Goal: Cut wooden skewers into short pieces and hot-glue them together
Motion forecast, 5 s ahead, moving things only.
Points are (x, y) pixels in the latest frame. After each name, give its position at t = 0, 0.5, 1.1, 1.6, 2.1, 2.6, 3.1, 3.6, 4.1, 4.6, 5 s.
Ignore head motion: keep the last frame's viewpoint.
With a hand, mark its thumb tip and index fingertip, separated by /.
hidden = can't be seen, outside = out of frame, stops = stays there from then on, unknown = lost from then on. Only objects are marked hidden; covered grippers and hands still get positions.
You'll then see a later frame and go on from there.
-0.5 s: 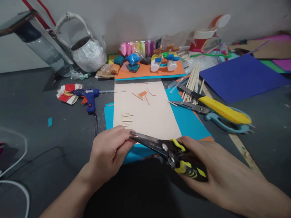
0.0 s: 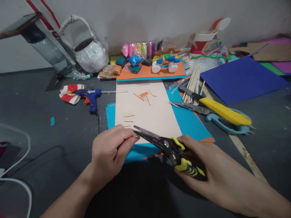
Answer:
black and yellow scissors: (170, 150) (169, 154) (169, 153) (170, 148) (169, 150) (170, 152) (169, 150) (170, 150) (170, 148) (175, 124) (176, 125)
longer wooden skewer: (136, 136) hidden hidden (135, 135) (134, 135) hidden hidden hidden (136, 133) (128, 140) (143, 150)
left hand: (132, 135)/(138, 140) (132, 135)/(137, 143) (131, 134)/(137, 142) (133, 133)/(138, 140) (133, 132)/(137, 141) (133, 133)/(137, 141) (133, 133)/(139, 138) (132, 133)/(139, 135) (133, 133)/(140, 132) (134, 135)/(144, 139) (135, 130)/(146, 145)
right hand: (178, 163)/(177, 157) (182, 166)/(180, 162) (181, 168)/(179, 161) (178, 163)/(176, 156) (181, 163)/(177, 157) (185, 166)/(181, 159) (181, 162)/(177, 155) (181, 161)/(176, 152) (185, 159)/(183, 155) (179, 137)/(189, 131) (178, 138)/(192, 132)

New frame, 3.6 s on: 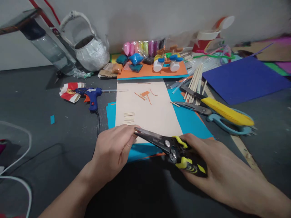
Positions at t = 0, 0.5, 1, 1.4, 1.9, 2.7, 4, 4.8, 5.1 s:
black and yellow scissors: (171, 150) (172, 148) (176, 124) (178, 125) (181, 124) stops
longer wooden skewer: hidden (137, 132) (129, 139) (145, 150) (160, 157) (158, 150) (165, 152) (171, 153) (173, 147)
short wooden skewer piece: hidden hidden hidden hidden hidden (150, 154) hidden (162, 158) (162, 154)
left hand: (133, 133)/(140, 134) (134, 133)/(141, 132) (136, 134)/(145, 138) (137, 129)/(147, 144) (151, 137)/(163, 146) (144, 129)/(166, 132) (164, 151)/(164, 155) (164, 155)/(161, 155) (165, 154)/(158, 149)
right hand: (183, 161)/(178, 152) (187, 160)/(184, 155) (181, 137)/(190, 131) (179, 138)/(194, 133) (170, 168)/(166, 154) (168, 153)/(163, 153) (171, 153)/(165, 153) (176, 153)/(163, 154) (176, 149)/(173, 134)

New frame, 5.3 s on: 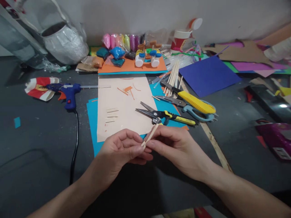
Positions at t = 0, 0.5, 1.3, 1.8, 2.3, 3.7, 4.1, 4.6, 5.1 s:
black and yellow scissors: (159, 115) (159, 115) (159, 115) (159, 115) (159, 115) (159, 117) (159, 117) (155, 130) (157, 142)
longer wooden skewer: (151, 136) (151, 136) (154, 133) (156, 131) (154, 130) (131, 120) (123, 113) (120, 113) (127, 116)
short wooden skewer piece: (143, 145) (145, 147) (148, 150) (148, 145) hidden (124, 133) (118, 127) (116, 125) (120, 131)
left hand: (147, 145)/(141, 142) (149, 144)/(143, 144) (154, 153)/(155, 158) (152, 146)/(156, 156) (150, 146)/(152, 160) (129, 136)/(134, 150) (121, 129)/(126, 143) (119, 129)/(124, 142) (122, 135)/(124, 151)
right hand: (146, 141)/(147, 148) (142, 143)/(149, 149) (147, 142)/(153, 147) (145, 139)/(151, 142) (144, 141)/(151, 144) (167, 122)/(169, 112) (169, 138)/(170, 117) (180, 153)/(166, 121) (178, 162)/(153, 132)

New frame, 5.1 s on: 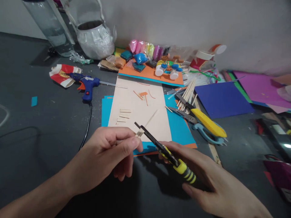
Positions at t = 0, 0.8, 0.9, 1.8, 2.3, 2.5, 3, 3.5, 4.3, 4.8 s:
black and yellow scissors: (168, 154) (165, 157) (165, 158) (165, 156) (165, 156) (165, 157) (163, 160) (164, 159) (172, 141) (163, 154)
longer wooden skewer: (148, 122) (151, 128) (151, 129) (151, 128) (150, 129) (148, 128) (147, 131) (148, 131) (162, 115) (151, 124)
short wooden skewer piece: (138, 134) (140, 140) (140, 140) (140, 138) (139, 141) (139, 143) (138, 143) (138, 143) (133, 142) hidden
left hand: (140, 139)/(140, 155) (143, 143)/(141, 160) (142, 144)/(140, 161) (140, 139)/(142, 155) (145, 147)/(140, 164) (145, 148)/(144, 164) (143, 150)/(139, 165) (143, 147)/(147, 161) (132, 140)/(126, 143) (139, 139)/(141, 144)
right hand: (185, 179)/(166, 143) (183, 180)/(162, 146) (183, 180)/(161, 147) (181, 180)/(161, 146) (181, 180)/(161, 147) (183, 180)/(160, 148) (182, 183)/(159, 149) (182, 182)/(160, 149) (180, 167)/(170, 136) (175, 177)/(158, 144)

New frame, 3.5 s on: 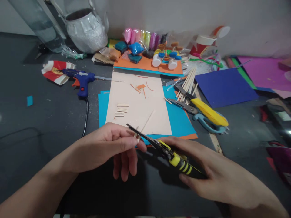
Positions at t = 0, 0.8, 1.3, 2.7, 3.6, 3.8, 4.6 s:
black and yellow scissors: (164, 150) (171, 133) (162, 145) (162, 151) stops
longer wooden skewer: (146, 123) (161, 107) (148, 116) (150, 118) (147, 119) stops
left hand: (140, 139)/(146, 153) (131, 134)/(126, 137) (136, 132)/(139, 136) (134, 132)/(131, 151) (133, 131)/(131, 151) (134, 132)/(133, 150) (133, 132)/(132, 155)
right hand: (182, 172)/(159, 141) (180, 157)/(170, 128) (175, 167)/(157, 135) (173, 172)/(152, 143) (168, 172)/(151, 142) (169, 171)/(152, 153) (169, 173)/(151, 148)

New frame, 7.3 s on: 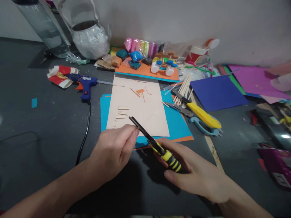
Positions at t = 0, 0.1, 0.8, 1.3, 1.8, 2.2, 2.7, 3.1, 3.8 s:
black and yellow scissors: (159, 148) (159, 149) (159, 148) (160, 149) (166, 153) (163, 152) (161, 151) (162, 151) (158, 147)
right hand: (163, 170)/(151, 154) (164, 171)/(151, 153) (164, 172)/(151, 151) (165, 173)/(150, 149) (173, 177)/(156, 142) (168, 177)/(151, 144) (165, 173)/(150, 144) (168, 170)/(152, 147) (160, 161)/(155, 156)

